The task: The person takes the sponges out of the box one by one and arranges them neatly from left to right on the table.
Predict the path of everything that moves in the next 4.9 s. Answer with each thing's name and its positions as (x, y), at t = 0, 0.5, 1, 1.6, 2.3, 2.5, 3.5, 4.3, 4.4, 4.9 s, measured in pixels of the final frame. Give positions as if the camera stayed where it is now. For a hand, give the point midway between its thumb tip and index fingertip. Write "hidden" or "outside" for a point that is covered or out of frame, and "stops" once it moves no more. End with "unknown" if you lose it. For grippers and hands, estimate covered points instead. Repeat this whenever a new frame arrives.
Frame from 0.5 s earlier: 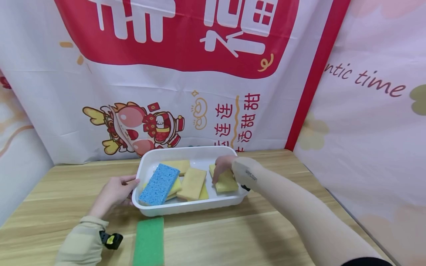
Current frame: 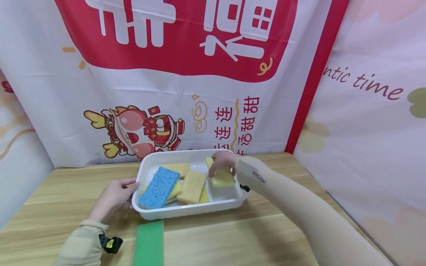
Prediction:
pale yellow porous sponge: (220, 173) (223, 171) (225, 171) (226, 176) (219, 183) (211, 190) (187, 213) (180, 237) (180, 242) (180, 247)
right hand: (207, 168) (209, 164) (209, 164) (211, 166) (204, 174) (196, 180) (174, 202) (169, 224) (168, 230) (170, 236)

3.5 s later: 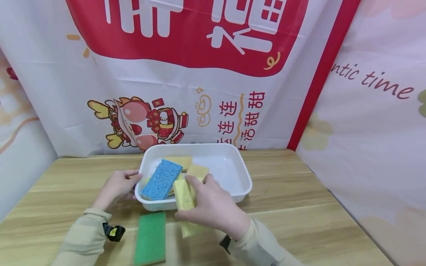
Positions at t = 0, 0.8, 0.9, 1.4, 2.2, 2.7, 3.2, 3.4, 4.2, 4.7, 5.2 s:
pale yellow porous sponge: (191, 207) (183, 230) (183, 235) (183, 239) (182, 236) (181, 235) (180, 235) (178, 235) stops
right hand: (178, 195) (173, 217) (172, 223) (173, 229) (171, 227) (171, 225) (171, 224) (174, 226) (173, 232) stops

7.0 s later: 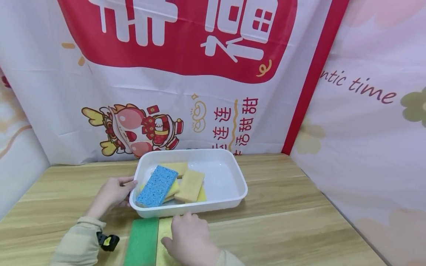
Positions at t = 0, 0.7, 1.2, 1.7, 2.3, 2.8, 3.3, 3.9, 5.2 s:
right hand: (169, 234) (182, 179) (158, 184) (154, 189) (151, 193) (150, 197) stops

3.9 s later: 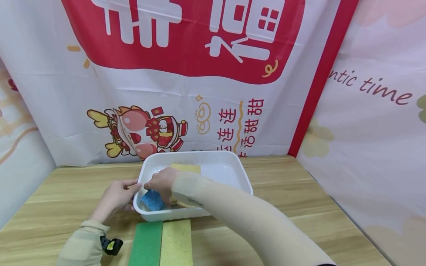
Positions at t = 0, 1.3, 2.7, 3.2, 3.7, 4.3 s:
blue sponge: (157, 194) (159, 194) (158, 194) (159, 194) (161, 194) (167, 183)
right hand: (153, 200) (153, 200) (154, 200) (154, 199) (156, 199) (161, 186)

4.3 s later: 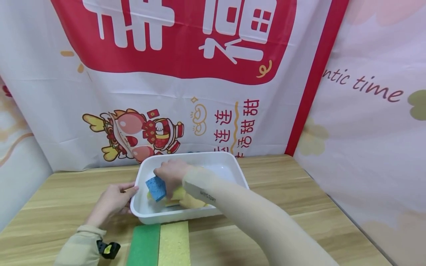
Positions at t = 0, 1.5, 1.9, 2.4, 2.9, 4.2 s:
blue sponge: (163, 185) (180, 175) (183, 177) (187, 183) (192, 190) (203, 212)
right hand: (158, 188) (168, 171) (170, 170) (174, 175) (179, 181) (190, 196)

